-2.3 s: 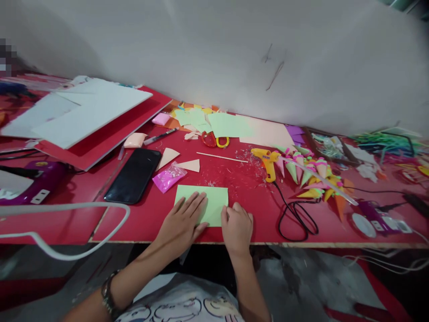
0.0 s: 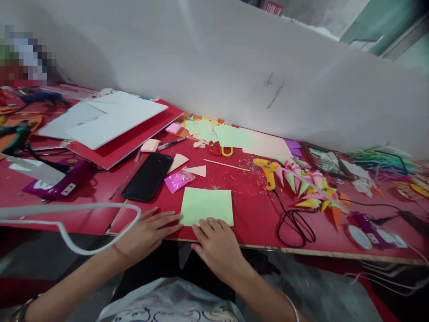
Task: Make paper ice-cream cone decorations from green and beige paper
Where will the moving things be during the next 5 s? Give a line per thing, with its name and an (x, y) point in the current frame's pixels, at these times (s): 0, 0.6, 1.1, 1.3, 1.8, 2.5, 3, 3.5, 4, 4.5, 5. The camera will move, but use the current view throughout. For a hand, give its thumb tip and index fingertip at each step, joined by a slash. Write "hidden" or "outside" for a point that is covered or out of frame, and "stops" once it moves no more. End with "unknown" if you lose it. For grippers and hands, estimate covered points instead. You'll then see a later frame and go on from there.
light green folding paper: (206, 207) (207, 208) (207, 223) (210, 220) (208, 235) (220, 219) (217, 228) (214, 219) (215, 234) (199, 221) (214, 215)
left hand: (161, 232)/(183, 228) (162, 233)/(184, 227) (183, 241)/(195, 231) (195, 234)/(201, 231) (212, 222)/(207, 220) (205, 198)/(208, 196) (202, 199)/(203, 204) (191, 206)/(197, 192) (205, 210)/(195, 218) (186, 200)/(175, 212) (195, 216)/(186, 223)
right hand: (194, 245)/(194, 227) (238, 229)/(239, 228) (210, 242)/(205, 238) (219, 233)/(212, 230) (222, 218)/(219, 223) (237, 206)/(230, 206) (228, 209)/(227, 214) (237, 198)/(233, 204) (212, 210)/(207, 213) (247, 194)/(242, 196) (233, 197)/(227, 200)

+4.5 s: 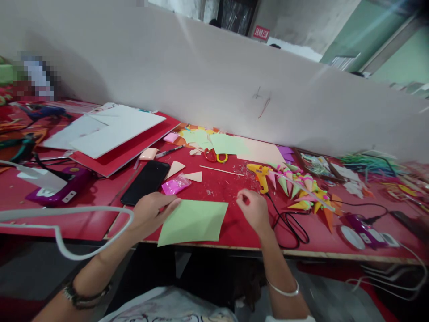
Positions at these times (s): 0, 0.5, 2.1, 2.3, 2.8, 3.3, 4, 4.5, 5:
light green folding paper: (193, 222) (208, 216) (217, 206) (215, 212) (218, 214) (226, 207) (248, 200) (230, 188) (224, 214)
light green paper half-sheet: hidden hidden hidden hidden hidden (193, 209) (177, 197) (185, 163) (187, 177)
left hand: (181, 202)/(171, 214) (189, 217)/(181, 225) (187, 196)/(191, 192) (188, 187)/(189, 171) (200, 176)/(194, 190) (197, 180)/(195, 183) (159, 176)/(158, 178) (174, 178)/(174, 175) (204, 220)/(215, 201)
right hand: (239, 196)/(235, 198) (225, 198)/(220, 202) (237, 197)/(233, 195) (234, 200)/(231, 198) (236, 195)/(232, 205) (240, 192)/(243, 209) (273, 192)/(267, 190) (247, 213)/(237, 203) (242, 234)/(229, 227)

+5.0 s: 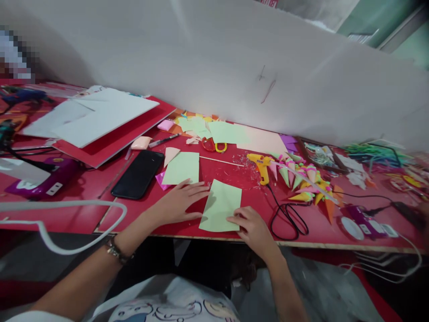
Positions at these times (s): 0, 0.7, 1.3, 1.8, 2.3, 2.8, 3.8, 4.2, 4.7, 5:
light green folding paper: (221, 207) (217, 201) (216, 201) (215, 201) (215, 200) (214, 201) (218, 200) (218, 201) (220, 209) (218, 217)
left hand: (201, 213)/(212, 193) (206, 217)/(213, 194) (209, 220)/(213, 189) (208, 221)/(212, 189) (205, 223)/(212, 199) (200, 226)/(212, 198) (199, 227)/(213, 199) (201, 232)/(214, 201) (209, 242)/(221, 216) (213, 239)/(219, 218)
right hand: (240, 226)/(226, 220) (217, 203)/(221, 204) (215, 195)/(219, 199) (215, 194)/(219, 198) (215, 194)/(219, 198) (215, 194)/(218, 196) (247, 213)/(236, 205) (236, 213)/(230, 198) (220, 244)/(217, 220) (231, 212)/(225, 197)

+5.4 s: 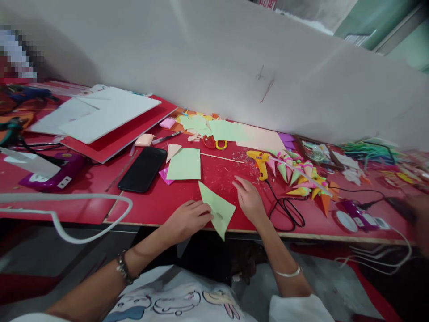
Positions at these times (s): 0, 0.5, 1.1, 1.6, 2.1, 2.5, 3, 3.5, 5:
light green folding paper: (218, 208) (207, 209) (209, 202) (208, 201) (211, 201) (208, 201) (208, 200) (208, 202) (225, 204)
left hand: (206, 220)/(212, 219) (186, 215)/(201, 212) (196, 213)/(193, 211) (192, 206)/(196, 196) (192, 217)/(207, 215) (170, 213)/(191, 214) (170, 213)/(191, 213) (169, 212)/(190, 212) (212, 210)/(218, 203)
right hand: (240, 191)/(231, 182) (212, 240)/(207, 213) (211, 213)/(212, 215) (211, 209)/(215, 209) (212, 208)/(216, 208) (212, 209)/(217, 199) (208, 220)/(193, 213) (229, 227)/(217, 215) (236, 195)/(227, 200)

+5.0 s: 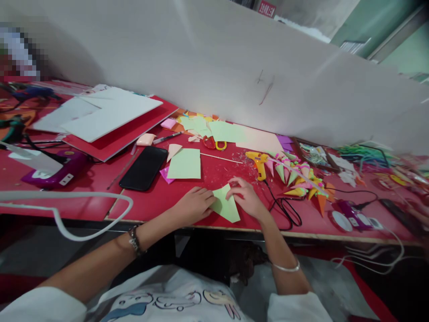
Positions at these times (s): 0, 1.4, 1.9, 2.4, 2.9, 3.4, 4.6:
light green folding paper: (225, 203) (219, 206) (221, 207) (220, 205) (214, 202) (215, 201) (207, 204)
narrow light green paper strip: hidden (232, 204) (248, 210) (227, 184) (197, 138) (198, 123) hidden
left hand: (212, 209)/(217, 202) (220, 203)/(223, 190) (219, 203)/(223, 190) (224, 190)/(221, 192) (194, 135)/(195, 138) (199, 126)/(200, 124) (195, 217)/(198, 215)
right hand: (235, 195)/(227, 199) (233, 206)/(233, 198) (250, 213)/(246, 208) (229, 193)/(228, 185) (216, 211)/(228, 192) (220, 210)/(227, 192) (224, 213)/(218, 214)

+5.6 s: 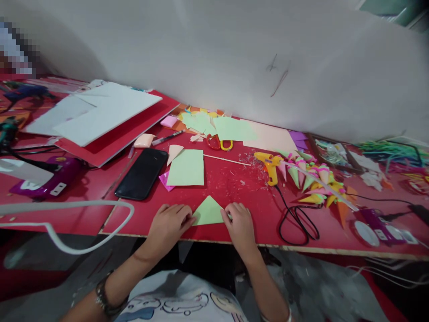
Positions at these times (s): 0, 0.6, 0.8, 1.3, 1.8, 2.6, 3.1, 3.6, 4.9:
left hand: (194, 217)/(190, 216) (201, 223)/(211, 202) (191, 220)/(202, 212) (191, 216)/(187, 218) (191, 209)/(180, 215) (185, 212)/(199, 206) (186, 215)/(209, 219) (153, 217)/(182, 221) (153, 218)/(183, 219)
right hand: (224, 210)/(226, 217) (226, 218)/(222, 216) (226, 223)/(219, 222) (225, 214)/(225, 218) (225, 208)/(229, 217) (224, 206)/(229, 214) (224, 205)/(229, 214) (225, 206)/(227, 209) (242, 228)/(235, 217)

